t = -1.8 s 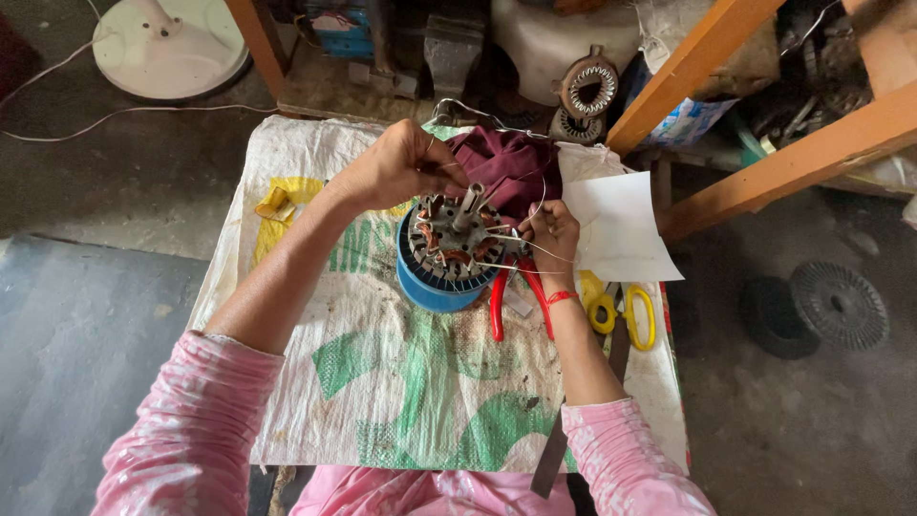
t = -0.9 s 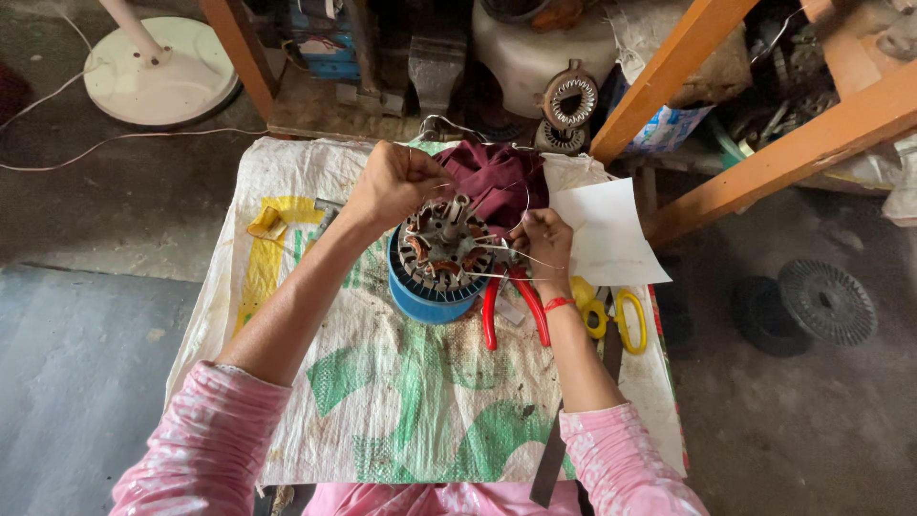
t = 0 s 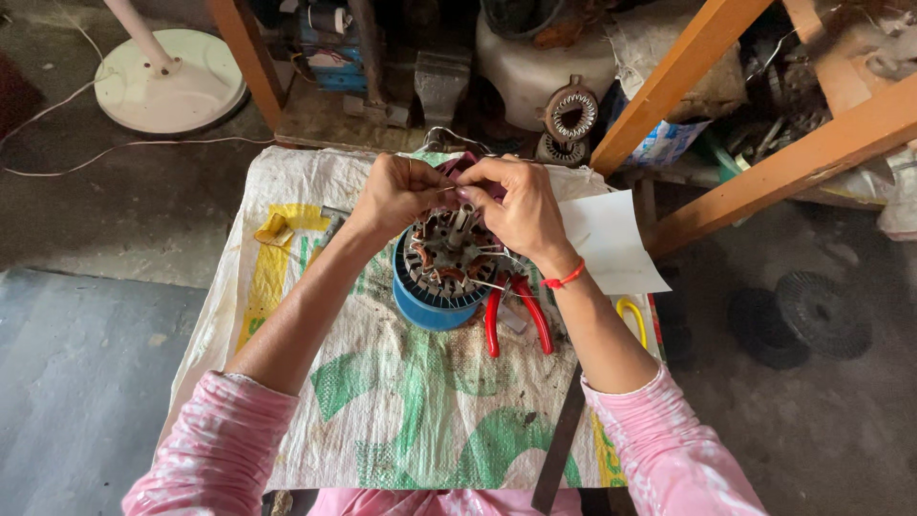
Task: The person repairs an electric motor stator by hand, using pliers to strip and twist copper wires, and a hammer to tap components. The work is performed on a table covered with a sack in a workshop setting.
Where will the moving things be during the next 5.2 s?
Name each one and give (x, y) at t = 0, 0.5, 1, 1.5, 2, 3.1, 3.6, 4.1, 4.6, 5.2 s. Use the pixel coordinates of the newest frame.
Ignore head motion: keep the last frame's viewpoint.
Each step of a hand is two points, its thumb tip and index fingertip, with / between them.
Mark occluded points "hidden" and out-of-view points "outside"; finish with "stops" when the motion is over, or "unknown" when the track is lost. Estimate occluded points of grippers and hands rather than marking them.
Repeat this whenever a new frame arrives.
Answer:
right hand: (462, 191)/(462, 180) (470, 193)/(469, 184) (467, 193)/(469, 186) (469, 194)/(469, 185) (468, 196)/(468, 181) (461, 194)/(476, 168) (465, 202)/(476, 172) (469, 205)/(472, 171) (467, 201)/(479, 169) (467, 201)/(480, 171)

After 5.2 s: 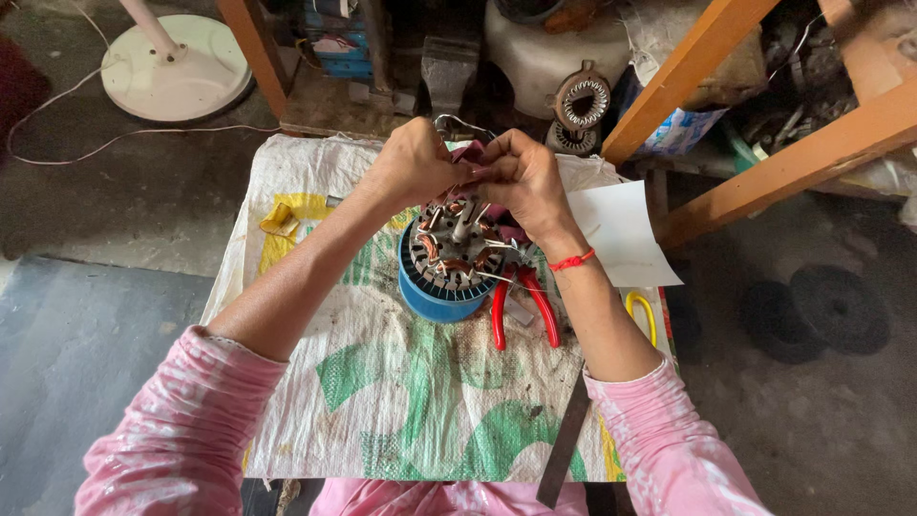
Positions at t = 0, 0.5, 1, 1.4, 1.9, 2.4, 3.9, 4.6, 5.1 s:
thin copper lead wire: (471, 175) (466, 177) (465, 178) (471, 175) (468, 172) (464, 160) (437, 190) (412, 192) (398, 169)
left hand: (471, 172)/(444, 186) (453, 175)/(447, 184) (459, 172)/(452, 171) (464, 173)/(465, 163) (458, 171)/(463, 165) (458, 164)/(465, 152) (425, 203)/(430, 190) (399, 183)/(397, 180) (391, 161)/(389, 151)
right hand: (472, 190)/(485, 159) (470, 188)/(490, 160) (467, 185)/(489, 159) (478, 183)/(486, 159) (584, 135)/(609, 119) (562, 219)/(562, 222) (534, 221)/(543, 221) stops

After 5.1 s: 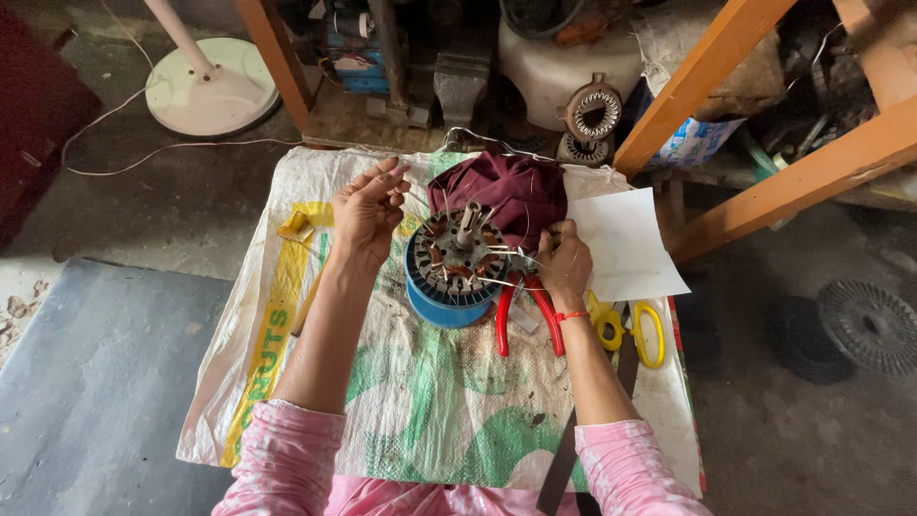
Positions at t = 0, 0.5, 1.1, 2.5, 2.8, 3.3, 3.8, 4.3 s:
thin copper lead wire: (404, 179) (407, 176) (417, 181) (443, 167) stops
left hand: (398, 172)/(396, 163) (404, 168)/(404, 160) (419, 172)/(412, 162) (435, 176)/(436, 163) (440, 175)/(436, 167) (441, 169)/(441, 170) stops
right hand: (543, 231)/(553, 232) (544, 230)/(553, 230) (544, 229)/(553, 228) (422, 128)/(459, 137) (435, 151)/(434, 133) (461, 153)/(435, 151) (468, 143)/(440, 160) (436, 153)/(441, 143)

